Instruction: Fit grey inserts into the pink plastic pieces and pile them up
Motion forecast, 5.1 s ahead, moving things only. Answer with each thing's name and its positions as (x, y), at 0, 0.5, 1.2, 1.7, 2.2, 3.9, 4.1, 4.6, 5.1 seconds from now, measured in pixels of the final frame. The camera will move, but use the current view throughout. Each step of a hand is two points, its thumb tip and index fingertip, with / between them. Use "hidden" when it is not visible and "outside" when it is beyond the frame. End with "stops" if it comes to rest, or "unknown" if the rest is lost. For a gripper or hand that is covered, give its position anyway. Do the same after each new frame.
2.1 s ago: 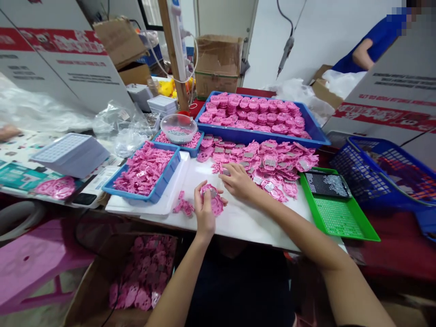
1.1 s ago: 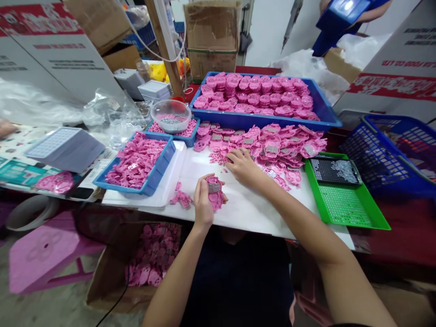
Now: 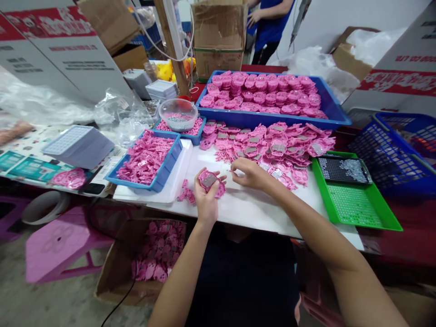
pink plastic shell with grey insert: (211, 183) (206, 183) (209, 183) (209, 183) (213, 185) (230, 201) (232, 197) (231, 191) (233, 193)
left hand: (219, 178)/(208, 169) (214, 174)/(212, 173) (216, 176)/(213, 172) (217, 176)/(213, 173) (223, 180)/(219, 173) (232, 178)/(228, 174) (230, 176)/(232, 180) (226, 177)/(227, 171) (229, 179)/(228, 172)
right hand: (233, 172)/(232, 175) (227, 181)/(223, 180) (230, 186)/(226, 185) (227, 184)/(226, 186) (231, 181)/(232, 185) unknown

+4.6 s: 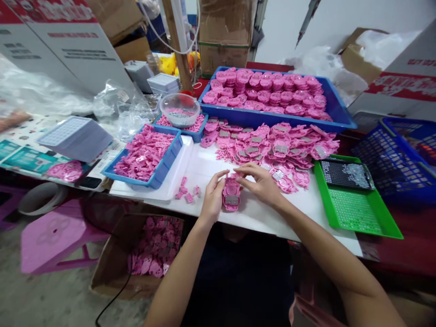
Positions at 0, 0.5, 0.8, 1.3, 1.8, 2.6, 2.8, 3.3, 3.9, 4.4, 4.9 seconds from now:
pink plastic shell with grey insert: (232, 193) (233, 195) (236, 189) (236, 185) (238, 184) (235, 190) (234, 192) (287, 129) hidden hidden hidden
left hand: (226, 178)/(228, 171) (229, 180)/(229, 172) (230, 183)/(230, 173) (232, 188)/(234, 180) (232, 188)/(236, 182) (230, 184)/(230, 182) (229, 181)/(229, 180) (243, 189)/(246, 187) (243, 188)/(246, 190) (234, 180)/(236, 177) (204, 172)/(221, 167)
right hand: (237, 178)/(233, 172) (236, 182)/(229, 177) (237, 181)/(232, 176) (241, 185)/(235, 178) (241, 186)/(233, 183) (242, 182)/(237, 182) (239, 184)/(234, 182) (295, 122)/(297, 115) (221, 144)/(227, 138) (226, 130)/(233, 127) (245, 182)/(230, 167)

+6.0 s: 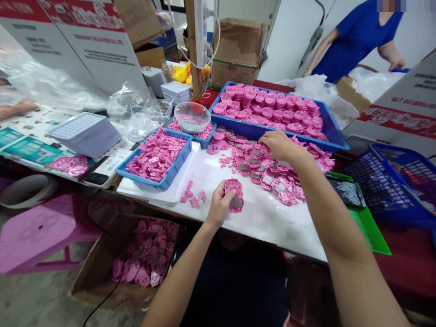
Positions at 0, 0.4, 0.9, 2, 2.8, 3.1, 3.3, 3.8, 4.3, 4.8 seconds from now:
pink plastic shell with grey insert: (234, 195) (233, 197) (234, 199) (236, 199) (236, 201) (237, 206) (236, 209) (235, 197) stops
left hand: (236, 188)/(234, 190) (235, 190)/(232, 193) (236, 191)/(233, 193) (238, 190)/(236, 189) (243, 190)/(239, 192) (241, 190)/(239, 198) (237, 193)/(235, 205) (232, 182)/(235, 186) (227, 182)/(234, 187) (232, 184)/(235, 189)
right hand: (269, 149)/(257, 144) (244, 157)/(239, 157) (233, 165)/(230, 164) (238, 180)/(236, 181) (234, 183)/(234, 185) (216, 181)/(211, 183) (206, 189)/(203, 194) (243, 166)/(237, 163) (236, 186)/(229, 179) (236, 188)/(229, 180)

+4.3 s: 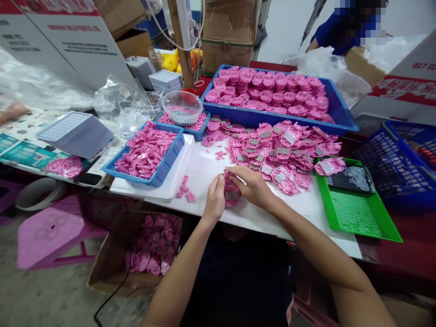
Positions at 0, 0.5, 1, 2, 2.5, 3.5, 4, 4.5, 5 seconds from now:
pink plastic shell with grey insert: (232, 189) (232, 191) (232, 186) (232, 184) (295, 135) (300, 132) stops
left hand: (222, 174)/(231, 180) (227, 176)/(232, 182) (226, 179)/(232, 177) (228, 183)/(228, 179) (232, 183)/(232, 176) (238, 183)/(243, 175) (236, 188)/(242, 175) (238, 184)/(241, 178) (205, 170)/(225, 166)
right hand: (232, 178)/(224, 171) (233, 181)/(225, 172) (235, 180)/(226, 169) (234, 183)/(227, 182) (303, 122)/(302, 120) (233, 144)/(234, 144) unknown

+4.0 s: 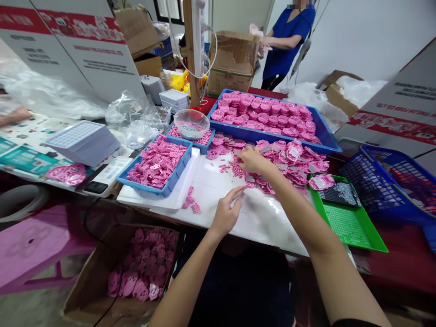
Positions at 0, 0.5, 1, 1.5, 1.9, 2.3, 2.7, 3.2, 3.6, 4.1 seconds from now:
pink plastic shell with grey insert: hidden hidden (232, 196) (230, 195) (239, 213) (237, 210) (237, 209) (239, 209) (241, 208) (243, 209)
left hand: (240, 200)/(245, 187) (242, 196)/(245, 190) (213, 182)/(230, 179) (236, 192)/(233, 183) (245, 198)/(241, 191) (244, 196)/(238, 187) (243, 194)/(237, 191) (246, 197)/(242, 196) (247, 200)/(245, 202) (245, 198)/(248, 203)

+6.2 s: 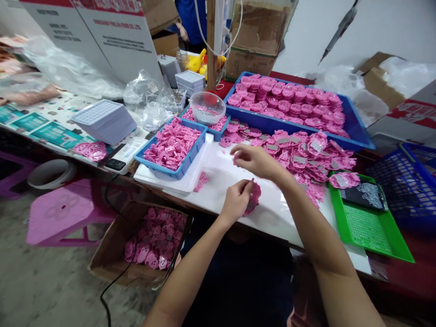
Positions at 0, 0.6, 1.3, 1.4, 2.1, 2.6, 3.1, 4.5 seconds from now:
pink plastic shell with grey insert: (252, 196) (251, 192) (248, 196) (250, 195) (249, 195) (252, 192) (253, 187) (254, 196)
left hand: (254, 181)/(255, 188) (246, 178)/(250, 184) (246, 177)/(248, 183) (247, 177)/(249, 183) (244, 177)/(248, 180) (248, 182)/(252, 177) (249, 188)/(251, 182) (248, 187)/(247, 186)
right hand: (238, 162)/(232, 159) (264, 177)/(262, 171) (259, 183)/(256, 175) (257, 184)/(254, 177) (253, 186)/(246, 179) (255, 185)/(248, 177) (258, 187)/(253, 181) (259, 188)/(253, 187)

